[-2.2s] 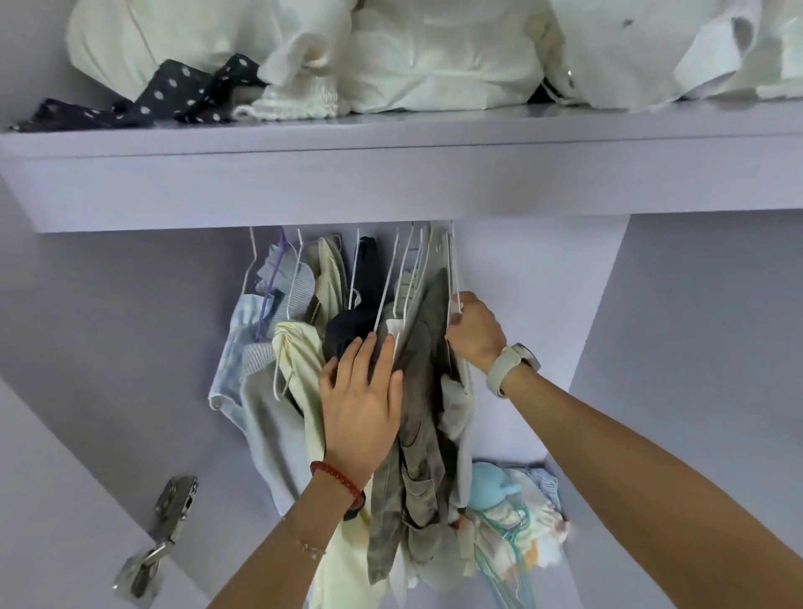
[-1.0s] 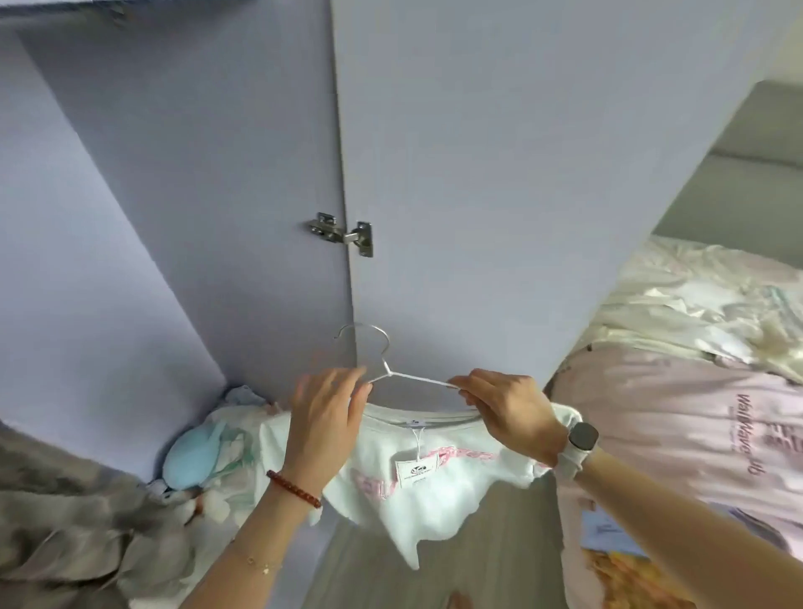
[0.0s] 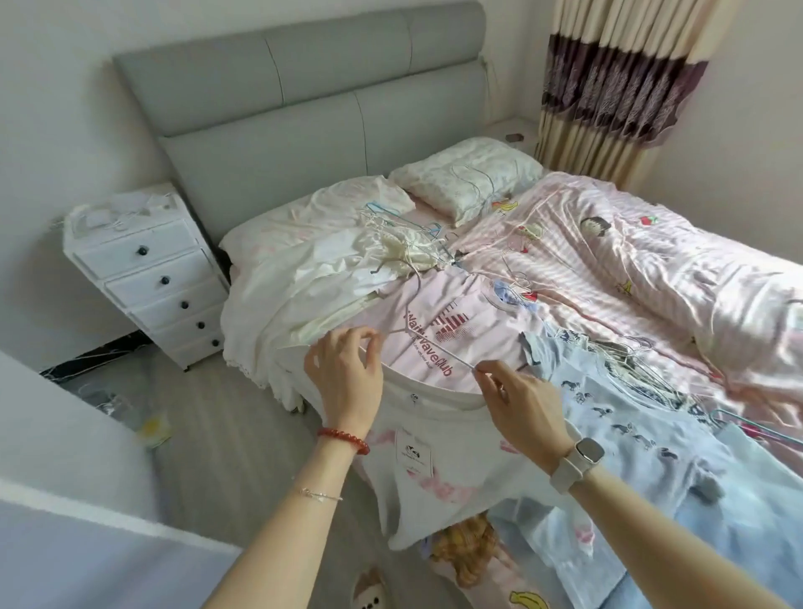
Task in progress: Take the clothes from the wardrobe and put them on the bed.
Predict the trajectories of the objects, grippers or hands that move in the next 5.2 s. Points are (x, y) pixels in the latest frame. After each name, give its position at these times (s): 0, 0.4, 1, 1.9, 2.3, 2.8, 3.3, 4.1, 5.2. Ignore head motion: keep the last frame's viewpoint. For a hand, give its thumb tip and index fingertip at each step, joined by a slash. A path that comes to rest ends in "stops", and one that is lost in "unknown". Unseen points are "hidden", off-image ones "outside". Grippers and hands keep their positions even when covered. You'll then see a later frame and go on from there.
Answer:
white shirt with pink paw prints on hanger: (439, 465) (354, 357) (457, 332) (428, 340) stops
left hand: (376, 334)/(375, 337) (348, 253)/(335, 220) (459, 308)/(456, 293) (397, 349)/(388, 333) (291, 551)/(284, 541) unknown
right hand: (480, 369)/(475, 372) (425, 259)/(422, 262) (535, 266)/(531, 269) (450, 303)/(450, 294) (331, 480)/(329, 479) outside unknown

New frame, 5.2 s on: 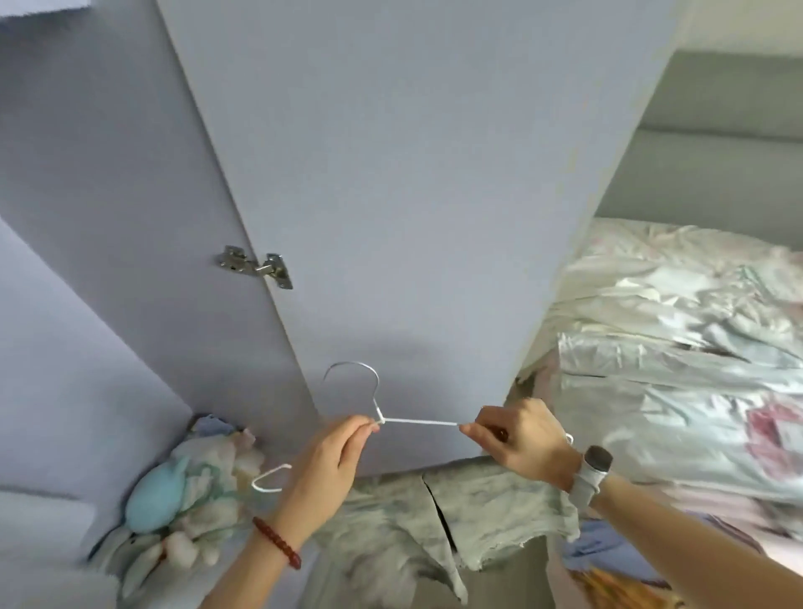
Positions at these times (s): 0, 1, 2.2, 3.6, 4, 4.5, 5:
camouflage trousers on hanger: (433, 521) outside outside outside outside stops
left hand: (373, 423)/(378, 421) outside outside outside outside outside (406, 482)/(399, 441)
right hand: (463, 409)/(494, 437) outside outside unknown

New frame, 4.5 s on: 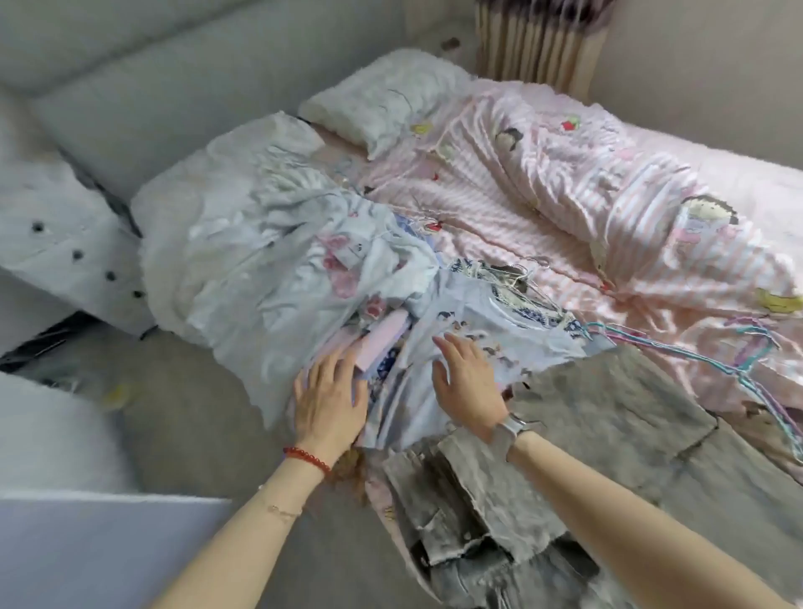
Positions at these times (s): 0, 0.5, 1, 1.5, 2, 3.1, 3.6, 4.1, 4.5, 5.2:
white shirt with beaded lettering on hanger: hidden hidden hidden hidden hidden outside (130, 594) (161, 371) (249, 271) (308, 300)
left hand: (357, 383)/(353, 359) outside unknown
right hand: (435, 357)/(435, 333) outside unknown

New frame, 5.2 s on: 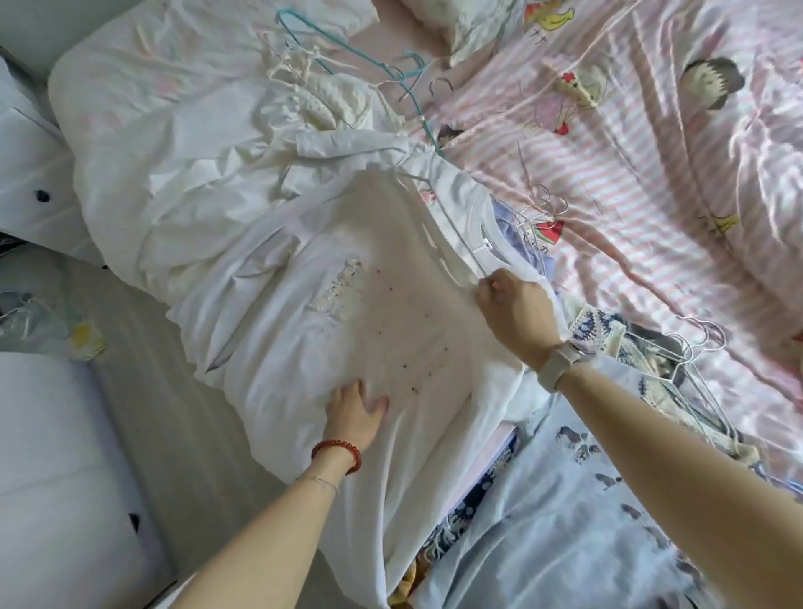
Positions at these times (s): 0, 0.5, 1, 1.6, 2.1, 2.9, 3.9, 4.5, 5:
white shirt with beaded lettering on hanger: (364, 345) (323, 310) (363, 327) (336, 288) stops
left hand: (382, 396)/(365, 393) (355, 439)/(324, 419) (184, 452)/(194, 441) (317, 410)/(313, 382) outside unknown
right hand: (487, 279)/(494, 299) (415, 262)/(433, 308) (479, 308)/(488, 352) (476, 344)/(492, 305) outside unknown

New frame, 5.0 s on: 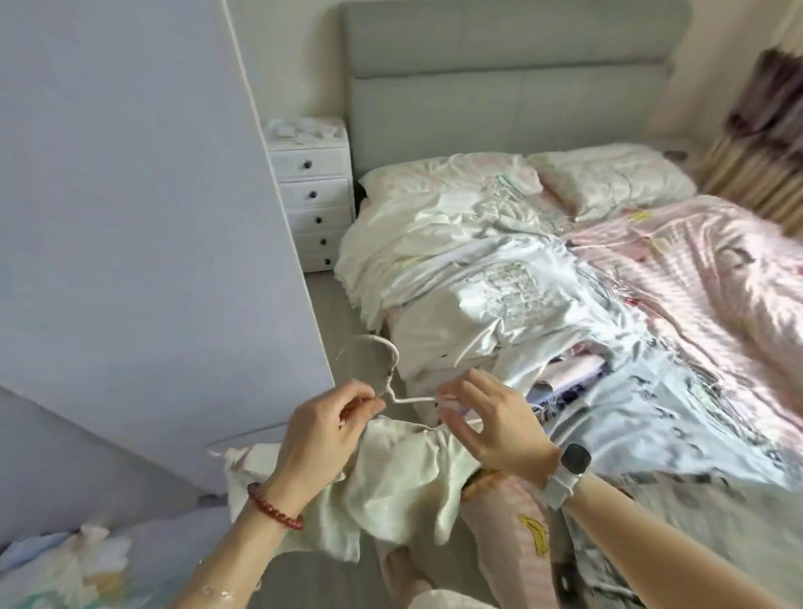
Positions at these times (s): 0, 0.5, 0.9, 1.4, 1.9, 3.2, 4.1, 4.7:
cream trousers on hanger: (383, 483) (623, 476) (657, 510) (654, 559) outside outside stops
left hand: (383, 403)/(375, 395) (660, 373)/(635, 371) (752, 455)/(718, 450) (680, 432)/(673, 428) outside outside (76, 516)/(74, 486) unknown
right hand: (438, 400)/(437, 395) (692, 403)/(677, 406) (773, 527)/(756, 531) outside/(792, 566) outside outside (243, 441)/(232, 416) outside

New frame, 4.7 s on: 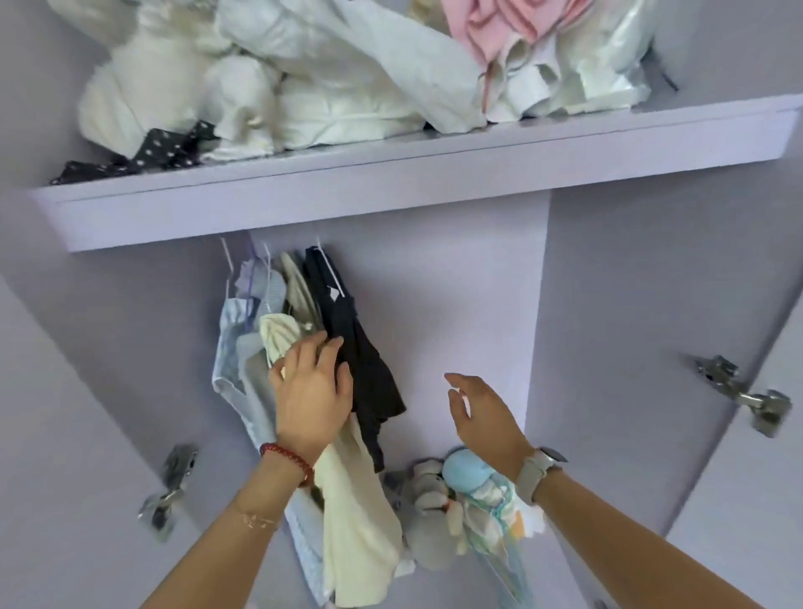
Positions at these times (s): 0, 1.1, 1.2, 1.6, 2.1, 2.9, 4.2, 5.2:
black T-shirt on hanger: (358, 358) (371, 368) (398, 406) outside outside hidden hidden hidden
left hand: (341, 363)/(338, 346) (329, 344)/(326, 318) (365, 352)/(360, 326) (555, 491)/(558, 495) outside unknown
right hand: (450, 391)/(444, 371) (409, 338)/(425, 337) (448, 380)/(462, 381) outside unknown

